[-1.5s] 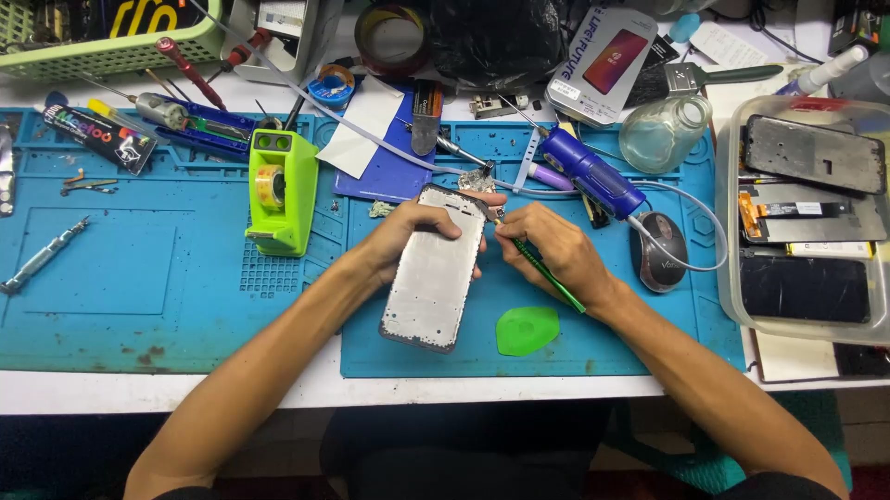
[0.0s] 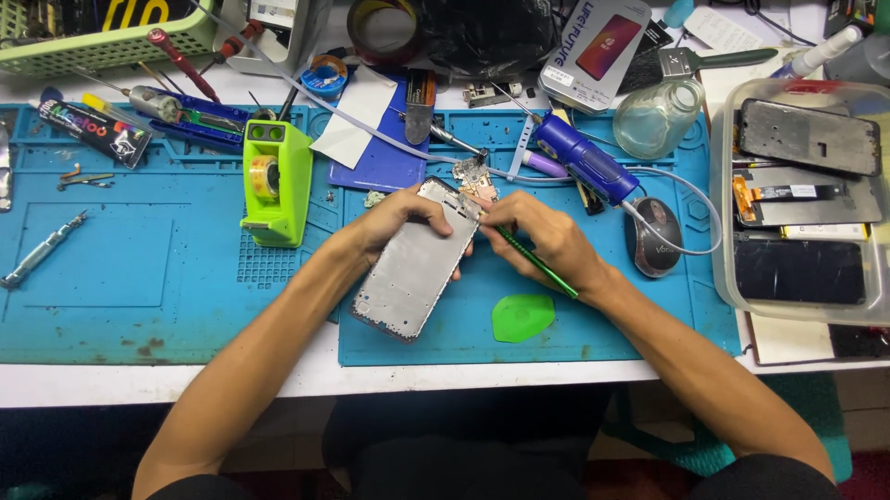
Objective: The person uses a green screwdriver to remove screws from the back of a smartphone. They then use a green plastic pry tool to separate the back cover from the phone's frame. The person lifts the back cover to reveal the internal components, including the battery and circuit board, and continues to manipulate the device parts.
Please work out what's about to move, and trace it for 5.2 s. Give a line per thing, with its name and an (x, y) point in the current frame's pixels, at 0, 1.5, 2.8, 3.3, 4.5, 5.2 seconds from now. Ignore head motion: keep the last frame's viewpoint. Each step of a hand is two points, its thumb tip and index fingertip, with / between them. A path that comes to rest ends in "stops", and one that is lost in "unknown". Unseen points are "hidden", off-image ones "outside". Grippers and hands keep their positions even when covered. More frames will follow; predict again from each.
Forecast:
silver smartphone frame: (416, 261) (416, 260) (419, 259) (428, 287) (443, 249) (450, 224)
green-handled blade tool: (527, 256) (543, 246) (537, 248) (538, 259) (551, 228) (549, 243)
left hand: (454, 244)/(469, 214) (446, 236)/(464, 215) (447, 234)/(471, 216) (481, 270)/(491, 241) (459, 216)/(490, 175) (450, 192)/(454, 153)
right hand: (484, 226)/(479, 224) (500, 220)/(497, 218) (492, 218)/(493, 218) (485, 230)/(486, 228) (511, 193)/(510, 176) (510, 203)/(503, 200)

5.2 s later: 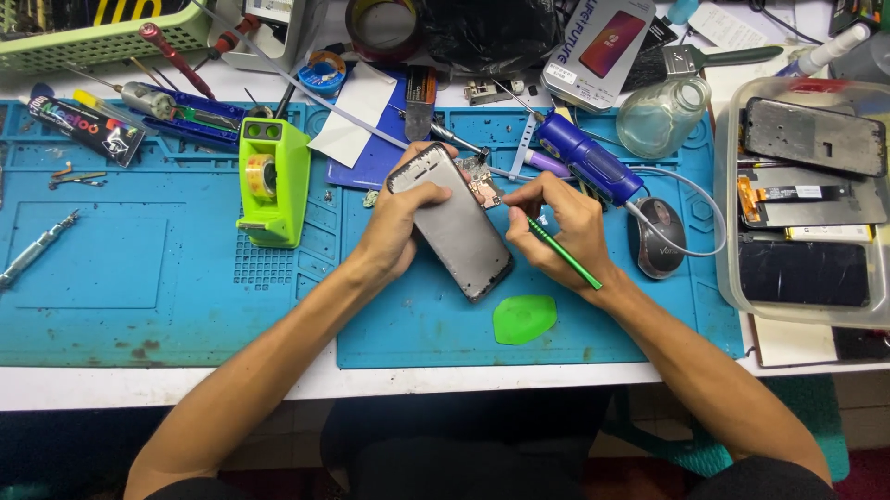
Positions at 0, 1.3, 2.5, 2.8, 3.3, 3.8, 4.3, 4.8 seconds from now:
silver smartphone frame: (451, 224) (395, 199) (428, 199) (426, 191) (433, 202) (454, 218) (455, 221) (401, 183)
green-handled blade tool: (552, 244) (554, 278) (530, 257) (531, 252) (533, 251) (529, 244) stops
left hand: (451, 191)/(455, 151) (385, 157)/(410, 122) (461, 186)/(445, 156) (453, 169)/(439, 149) (457, 181)/(449, 168) (471, 207)/(465, 194) (466, 214)/(465, 203) (423, 151)/(421, 141)
right hand: (513, 203)/(506, 199) (518, 250)/(507, 249) (491, 234)/(489, 223) (496, 226)/(496, 221) (495, 221)/(496, 221) (491, 215)/(496, 214) (494, 215)/(497, 213) (488, 220)/(486, 207)

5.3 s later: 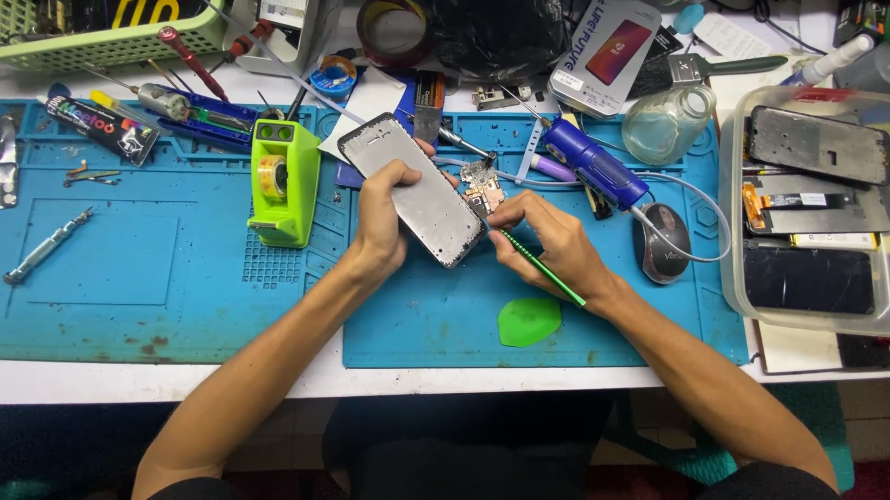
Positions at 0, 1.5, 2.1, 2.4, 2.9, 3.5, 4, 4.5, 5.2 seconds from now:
silver smartphone frame: (413, 190) (471, 256) (446, 262) (459, 285) (466, 301) (448, 182) (406, 167) (419, 176) (409, 173)
green-handled blade tool: (533, 260) (544, 242) (576, 228) (568, 215) (557, 225) (582, 200) (536, 245) (531, 253) (526, 256)
left hand: (423, 173)/(438, 146) (511, 245)/(512, 239) (462, 246)/(506, 253) (490, 297)/(517, 288) (504, 303)/(524, 288) (487, 182)/(498, 156) (430, 155)/(453, 148) (461, 183)/(463, 174) (444, 198)/(458, 160)
right hand: (492, 231)/(491, 222) (510, 208)/(509, 202) (539, 194)/(524, 190) (517, 203)/(512, 187) (499, 224)/(508, 210) (522, 183)/(545, 170) (501, 221)/(504, 197) (497, 226)/(496, 217) (490, 229)/(487, 221)

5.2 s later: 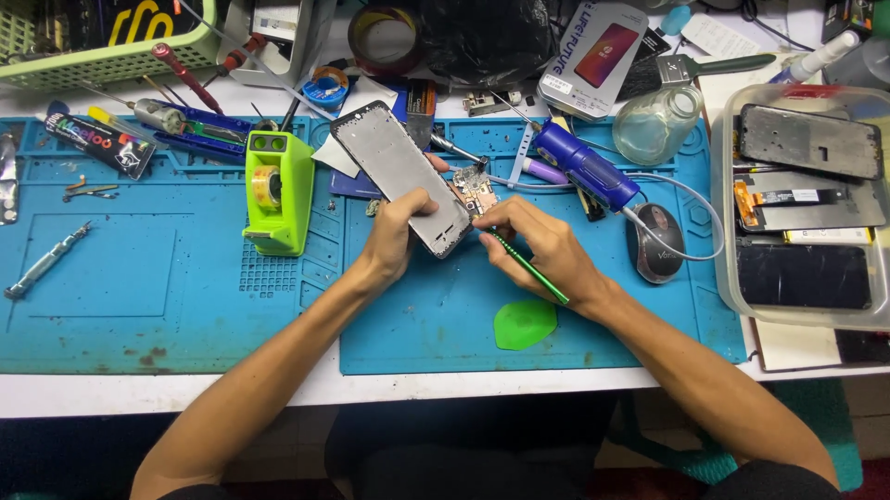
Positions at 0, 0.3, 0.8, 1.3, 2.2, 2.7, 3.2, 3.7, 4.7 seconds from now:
silver smartphone frame: (402, 181) (406, 184) (410, 188) (408, 188) (401, 182) (401, 186) (409, 189) (381, 175) (393, 182)
left hand: (437, 205)/(450, 166) (446, 203)/(445, 194) (453, 201)/(445, 195) (452, 198)/(446, 200) (440, 194)/(447, 189) (442, 197)/(442, 194) (453, 206)/(450, 211) (436, 178)/(437, 173) (439, 186)/(436, 171)

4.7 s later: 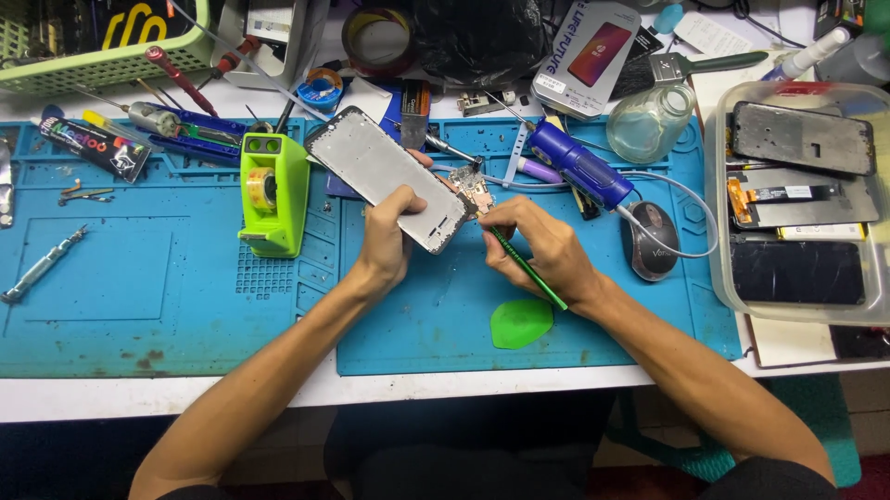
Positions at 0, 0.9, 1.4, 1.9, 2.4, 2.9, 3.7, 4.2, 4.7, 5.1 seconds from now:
silver smartphone frame: (388, 181) (432, 210) (440, 216) (453, 234) (449, 237) (450, 251) stops
green-handled blade tool: (517, 258) (523, 253) (528, 250) (530, 243) (524, 254) (529, 247) (531, 241) stops
left hand: (433, 184)/(430, 169) (457, 182)/(452, 171) (475, 197)/(471, 188) (492, 217)/(476, 195) (473, 190)/(459, 173) (470, 210)/(447, 188) (498, 197)/(470, 172) (477, 239)/(504, 178) (478, 229)/(498, 171) (473, 233)/(496, 175)
right hand: (485, 231)/(483, 224) (488, 223)/(485, 220) (492, 218)/(487, 215) (493, 210)/(489, 205) (488, 222)/(487, 218) (494, 219)/(492, 212) (496, 209)/(495, 205) (491, 217)/(493, 213) (502, 213)/(504, 213) (503, 213)/(503, 209)

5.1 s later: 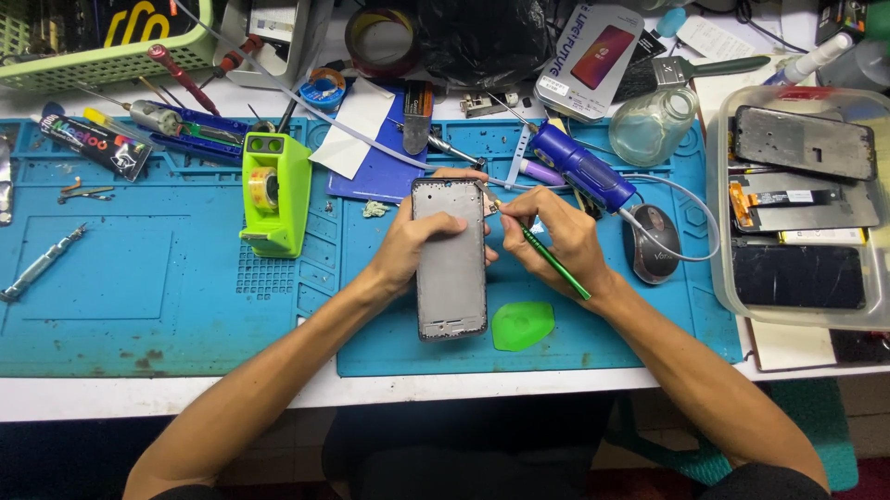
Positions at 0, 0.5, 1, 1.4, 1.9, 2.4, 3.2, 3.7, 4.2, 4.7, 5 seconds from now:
silver smartphone frame: (451, 258) (454, 263) (450, 260) (450, 262) (450, 262) (446, 252) (438, 250) (435, 257) (434, 256) (440, 274) (446, 288)
green-handled blade tool: (538, 247) (533, 249) (543, 251) (541, 249) (542, 252) (544, 248) (541, 250) (542, 246) (536, 243) (548, 215) (545, 225)
left hand: (474, 235)/(498, 177) (482, 246)/(508, 189) (484, 240)/(510, 182) (479, 249)/(508, 190) (481, 248)/(508, 190) (494, 208)/(470, 184) (413, 157)/(487, 167) (391, 153)/(488, 177) (398, 155)/(487, 191) (437, 182)/(499, 214) (483, 204)/(527, 231)
right hand: (504, 215)/(504, 212) (495, 220)/(498, 219) (509, 215)/(509, 215) (503, 217)/(508, 218) (503, 219)/(506, 222) (512, 212)/(511, 210) (507, 214)/(508, 208) (507, 214)/(509, 213) (504, 215)/(505, 207) (515, 196)/(507, 203) (495, 226)/(511, 215)

